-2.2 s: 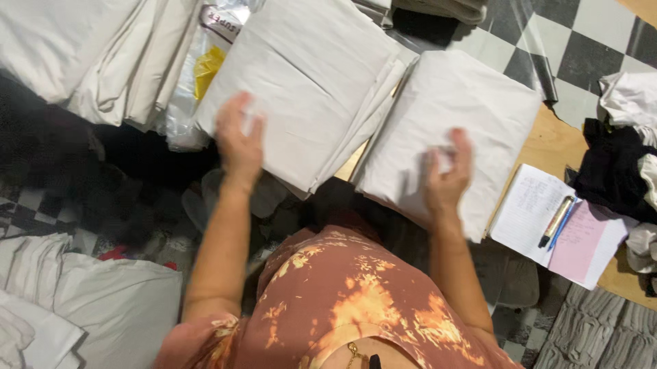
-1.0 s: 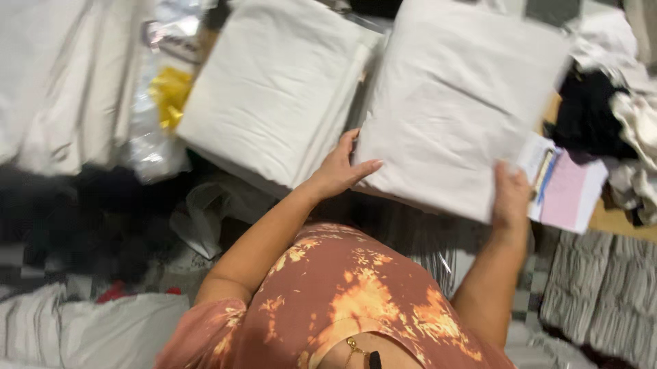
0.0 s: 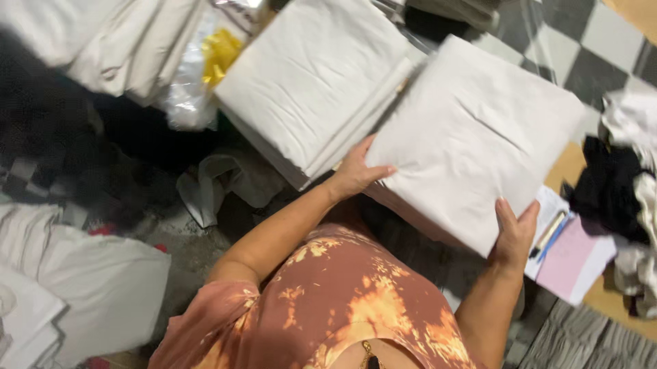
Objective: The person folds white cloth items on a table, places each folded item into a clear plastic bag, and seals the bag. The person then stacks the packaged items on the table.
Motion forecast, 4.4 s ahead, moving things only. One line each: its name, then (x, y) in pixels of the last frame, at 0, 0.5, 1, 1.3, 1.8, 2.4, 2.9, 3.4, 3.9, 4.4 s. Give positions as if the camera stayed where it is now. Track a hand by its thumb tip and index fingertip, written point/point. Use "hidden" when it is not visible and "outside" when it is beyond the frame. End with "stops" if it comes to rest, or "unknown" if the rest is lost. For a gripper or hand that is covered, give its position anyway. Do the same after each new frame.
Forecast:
large folded white sheet: (474, 141) (333, 63) (213, 27) (112, 11) outside stops
folded white cloth bundle: (313, 82) (313, 82) (313, 82) (313, 82) (308, 79) (307, 64) (435, 134) (472, 144) (464, 147) (464, 147)
left hand: (391, 168)/(385, 134) (245, 131)/(229, 85) (93, 66)/(68, 16) outside (146, 62)/(149, 63) (235, 146)/(273, 156) (334, 169)/(351, 148) (408, 187)/(398, 140) (347, 143)/(342, 129) (300, 160)/(302, 140)
right hand: (497, 202)/(519, 184) (372, 136)/(397, 106) (267, 80)/(294, 45) (217, 80)/(229, 40) (327, 126)/(348, 129) (314, 97)/(328, 92) (469, 198)/(476, 181) (441, 149)/(475, 120) (491, 169)/(534, 154) (324, 140)/(337, 138)

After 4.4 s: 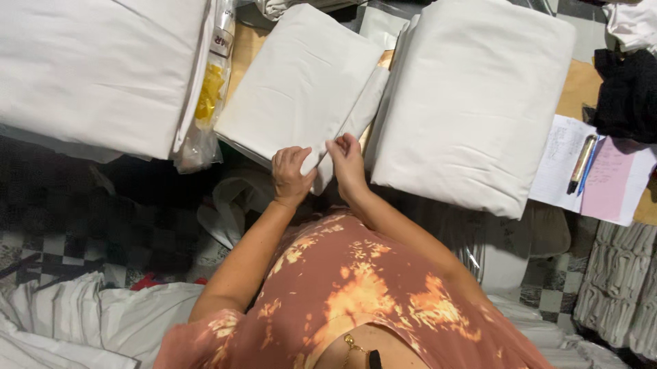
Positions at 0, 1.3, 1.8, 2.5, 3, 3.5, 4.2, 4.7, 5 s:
folded white cloth bundle: (303, 90) (302, 90) (322, 130) (490, 103) stops
clear plastic bag: hidden hidden hidden hidden hidden outside (295, 15) (344, 111) (353, 125)
left hand: (312, 166)/(309, 147) (215, 154)/(256, 150) (251, 188)/(265, 175) (423, 165)/(396, 122) (437, 187)/(430, 130) outside (364, 70)/(357, 74) (372, 118)/(373, 117) (334, 112)/(357, 104)
right hand: (330, 141)/(341, 134) (306, 134)/(323, 118) (361, 185)/(363, 144) (546, 163)/(567, 142) (478, 74)/(514, 20) (456, 153)/(486, 107) (455, 141)/(476, 106) (382, 183)/(413, 146) (359, 175)/(382, 147)

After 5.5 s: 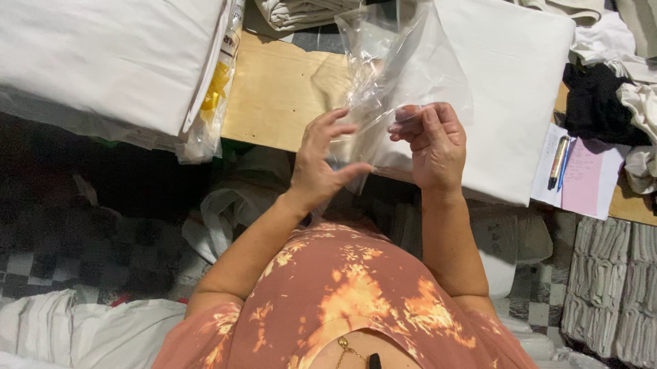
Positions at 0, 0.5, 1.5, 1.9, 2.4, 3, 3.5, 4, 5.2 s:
clear plastic bag: (395, 87) (453, 138) (450, 167) (492, 231) (443, 270) (423, 278) (408, 272) (342, 212) outside
left hand: (365, 164)/(349, 125) (330, 99)/(313, 82) (339, 122)/(340, 126) (436, 270)/(428, 262) (396, 223)/(392, 232) (391, 232)/(393, 224) (330, 244)/(337, 251) (273, 166)/(238, 156) outside
right hand: (432, 109)/(420, 115) (603, 181)/(587, 171) (576, 231)/(583, 238) (434, 263)/(434, 267) (489, 306)/(486, 310) (442, 295)/(440, 290) (482, 296)/(469, 289) (429, 250)/(433, 251) unknown

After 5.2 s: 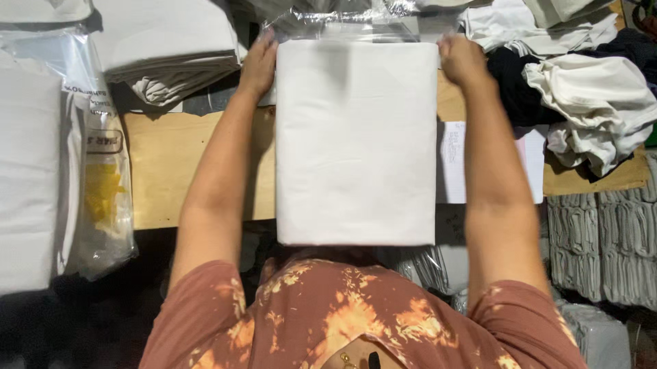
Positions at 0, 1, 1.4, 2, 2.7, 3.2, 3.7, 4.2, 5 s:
folded white cloth bundle: (355, 144) (355, 144) (355, 144) (355, 144) (355, 144) (349, 170) (351, 172) (345, 174) (336, 176)
clear plastic bag: (354, 21) (346, 32) (355, 24) (360, 46) (354, 52) (334, 59) (353, 63) (367, 56) (379, 69)
left hand: (273, 46)/(272, 40) (287, 89)/(277, 77) (277, 139)/(279, 147) (265, 127)/(266, 126) (267, 79)/(268, 102) (282, 96)/(272, 112) (341, 85)/(337, 81) (389, 78)/(377, 71) (427, 107)/(416, 101)

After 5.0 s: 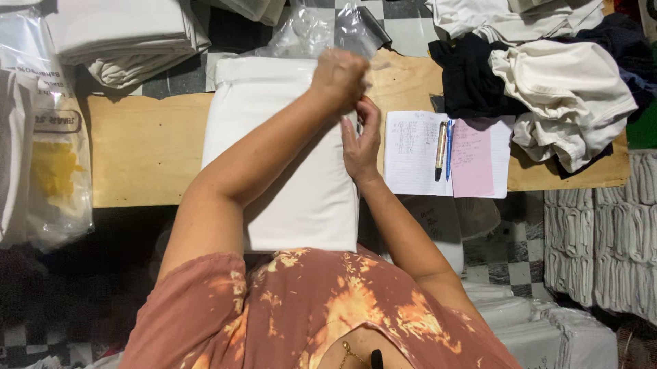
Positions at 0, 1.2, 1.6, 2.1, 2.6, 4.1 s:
folded white cloth bundle: (285, 156) (307, 156) (307, 152) (313, 152) (313, 152) (307, 158)
clear plastic bag: (313, 43) (272, 58) (272, 56) (295, 64) (287, 64) (268, 88)
left hand: (366, 85)/(355, 79) (212, 109)/(196, 77) (200, 104)/(189, 77) (230, 102)/(246, 111) (227, 138)/(230, 134) (212, 161)/(198, 127)
right hand: (347, 118)/(359, 101) (329, 91)/(326, 64) (343, 92)/(343, 69) (354, 103)/(349, 107) (350, 139)/(359, 140) (340, 149)/(340, 135)

